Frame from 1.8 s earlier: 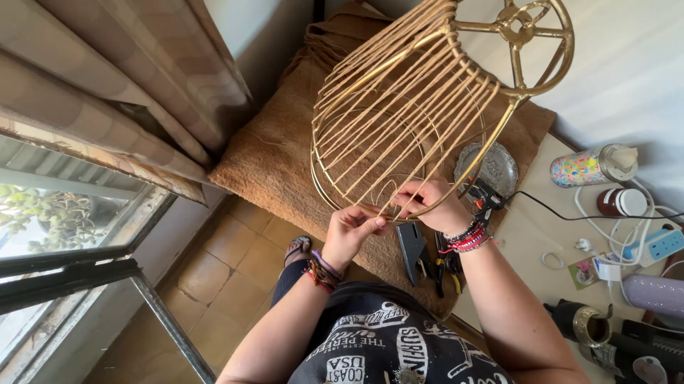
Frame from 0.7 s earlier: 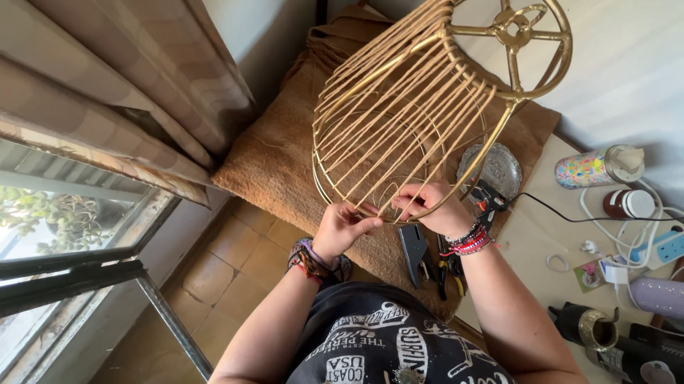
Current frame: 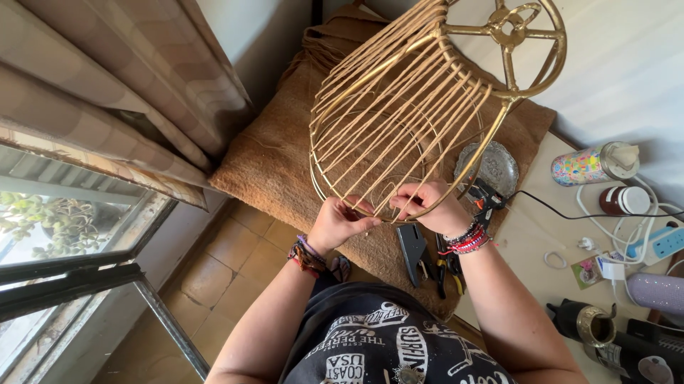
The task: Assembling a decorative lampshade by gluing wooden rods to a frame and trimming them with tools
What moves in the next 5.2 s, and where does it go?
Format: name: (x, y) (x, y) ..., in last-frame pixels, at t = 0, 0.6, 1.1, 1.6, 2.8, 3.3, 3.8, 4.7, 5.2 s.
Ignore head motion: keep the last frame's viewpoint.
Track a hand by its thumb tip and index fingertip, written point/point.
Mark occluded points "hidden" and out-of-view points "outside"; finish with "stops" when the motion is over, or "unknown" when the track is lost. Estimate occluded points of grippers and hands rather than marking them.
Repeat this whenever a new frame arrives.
gold wire lampshade frame with tan strands: (423, 107) (423, 108) (424, 109) (426, 108) (426, 106) (423, 103) (439, 110) (453, 86) (433, 87)
long tan cord strand: (410, 198) (410, 200) (411, 200) (410, 201) (403, 195) (419, 170) (435, 157) (489, 110) (471, 112)
left hand: (379, 225)/(375, 216) (374, 225)/(372, 216) (370, 223)/(369, 213) (385, 250)/(386, 221) (389, 228)/(384, 217) (373, 214)/(361, 216) (534, 83)/(470, 100) (521, 80)/(516, 81) (494, 82)/(488, 75)
right hand: (389, 201)/(394, 210) (390, 202)/(395, 212) (389, 201)/(393, 212) (390, 200)/(396, 209) (388, 194)/(390, 197) (409, 173)/(406, 174) (494, 83)/(484, 81) (483, 155)/(453, 148) (451, 156)/(446, 159)

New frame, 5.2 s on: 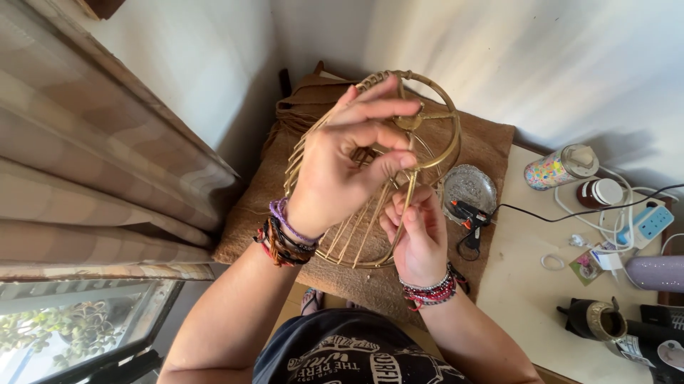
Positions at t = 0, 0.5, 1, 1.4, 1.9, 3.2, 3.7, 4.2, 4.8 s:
gold wire lampshade frame with tan strands: (376, 162) (370, 162) (373, 163) (380, 160) (382, 159) (377, 158) (374, 160) (371, 154) (399, 162)
long tan cord strand: (410, 176) (490, 169) (392, 222) (392, 221) (388, 226) (385, 228) (384, 214) (379, 207) (391, 208)
left hand: (417, 157)/(410, 154) (405, 306)/(391, 296) (368, 276)/(374, 274) (371, 269)/(371, 260) (369, 270)/(371, 270) (367, 266)/(357, 254) (389, 255)/(387, 246) (388, 256)/(398, 247) (457, 272)/(466, 269)
right hand: (407, 211)/(406, 211) (409, 216)/(400, 215) (407, 210)/(405, 205) (413, 224)/(405, 222) (386, 231)/(385, 229) (373, 243)/(371, 238) (385, 237)/(387, 237) (394, 240)/(392, 244) (436, 282)/(442, 261)

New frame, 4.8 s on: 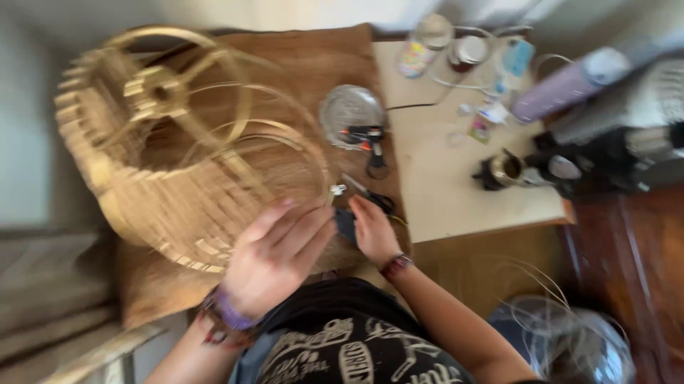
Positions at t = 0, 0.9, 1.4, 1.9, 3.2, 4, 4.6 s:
gold wire lampshade frame with tan strands: (192, 149) (212, 154) (216, 151) (212, 147) (215, 152) (185, 137) (189, 134)
long tan cord strand: (232, 197) (248, 190) (244, 188) (237, 174) (239, 186) (183, 175) (192, 173)
black binder clip: (338, 190) (322, 244) (302, 258) hidden (311, 272) (245, 276) (263, 277)
left hand: (326, 231)/(336, 221) (285, 241)/(300, 231) (282, 228)/(299, 226) (279, 229)/(292, 232) (276, 234)/(289, 232) (225, 245)/(227, 256) (232, 243)/(236, 259)
right hand: (357, 220)/(352, 198) (343, 240)/(340, 235) (310, 257)/(308, 239) (301, 256)/(297, 244) (321, 250)/(315, 235) (258, 260)/(266, 247) (294, 262)/(279, 241)

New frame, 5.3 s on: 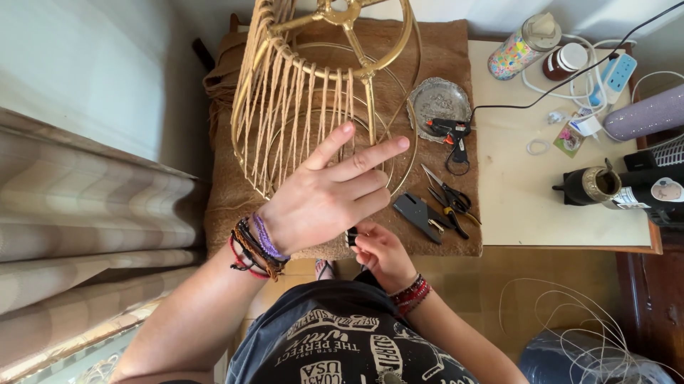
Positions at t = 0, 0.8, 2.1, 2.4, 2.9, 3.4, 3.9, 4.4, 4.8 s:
gold wire lampshade frame with tan strands: (323, 85) (327, 82) (327, 92) (360, 120) stops
black binder clip: (352, 237) (355, 221) hidden (352, 211) stops
short tan cord piece: hidden hidden hidden hidden hidden hidden (415, 178) (440, 171) (490, 173)
left hand: (367, 180)/(372, 201) (374, 175)/(376, 198) (410, 228)/(426, 206) (473, 237)/(488, 227) (422, 200)/(414, 197) (421, 186)/(426, 190) (421, 186)/(417, 183) (445, 180)/(430, 171) (508, 177)/(501, 167)
right hand: (356, 239)/(356, 233) (348, 228)/(350, 220) (378, 247)/(376, 231) (433, 240)/(436, 211) (468, 215)/(458, 200) (441, 191)/(431, 183) (423, 186)/(412, 177) (459, 179)/(442, 163) (451, 203)/(446, 182)

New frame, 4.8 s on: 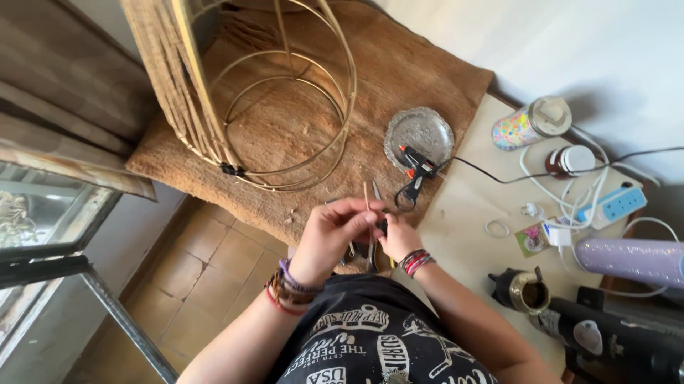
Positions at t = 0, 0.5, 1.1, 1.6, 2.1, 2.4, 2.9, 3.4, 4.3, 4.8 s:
black-handled scissors: (382, 217) (385, 220) (420, 276) (414, 279) (407, 282) (410, 276) (394, 217) (386, 234) stops
short tan cord piece: (368, 205) (373, 233) (387, 251) (392, 283) (379, 290) (367, 278) (363, 194) (429, 239) (421, 278) (414, 273)
left hand: (379, 216)/(383, 206) (380, 250)/(381, 226) (389, 264)/(375, 199) (406, 288)/(404, 223) (382, 292)/(411, 264) (383, 281)/(401, 250) (375, 197)/(372, 187) (429, 257)/(433, 249) (405, 286)/(409, 272) (402, 301)/(398, 268)
right hand: (379, 238)/(386, 216) (384, 237)/(396, 229) (423, 340)/(407, 289) (416, 334)/(409, 292) (408, 332)/(397, 288) (403, 325)/(406, 297) (399, 235)/(404, 219) (437, 234)/(435, 228) (449, 267)/(446, 286) (448, 265)/(445, 302)

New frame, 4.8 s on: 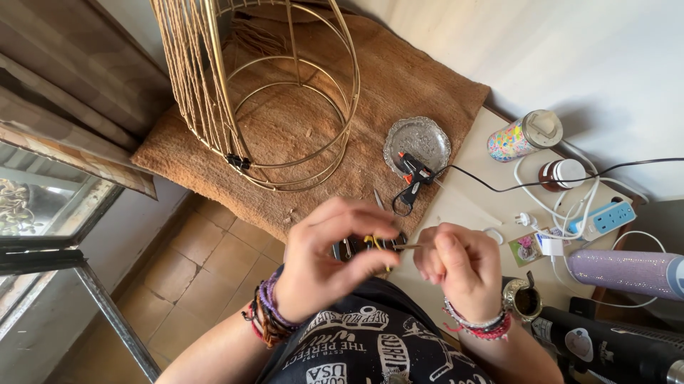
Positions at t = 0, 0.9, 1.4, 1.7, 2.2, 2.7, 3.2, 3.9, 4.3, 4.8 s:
short tan cord piece: (409, 246) (402, 245) (397, 238) (399, 241) (402, 245) (399, 236) (401, 249) (398, 248) (401, 235) (402, 241)
left hand: (398, 265)/(395, 236) (394, 248)/(400, 238) (389, 241)/(388, 237) (391, 240)/(393, 240) (392, 241)/(390, 239) (388, 238)/(389, 231) (396, 252)/(394, 249) (387, 254)/(387, 252) (391, 241)/(391, 241) (397, 242)/(394, 242)
right hand: (442, 236)/(438, 276) (420, 250)/(414, 256) (405, 240)/(403, 238) (408, 239)/(406, 246) (412, 241)/(405, 248) (413, 236)/(408, 238) (407, 236)/(412, 262) (403, 231)/(401, 239) (408, 231)/(408, 226) (411, 236)/(412, 240)

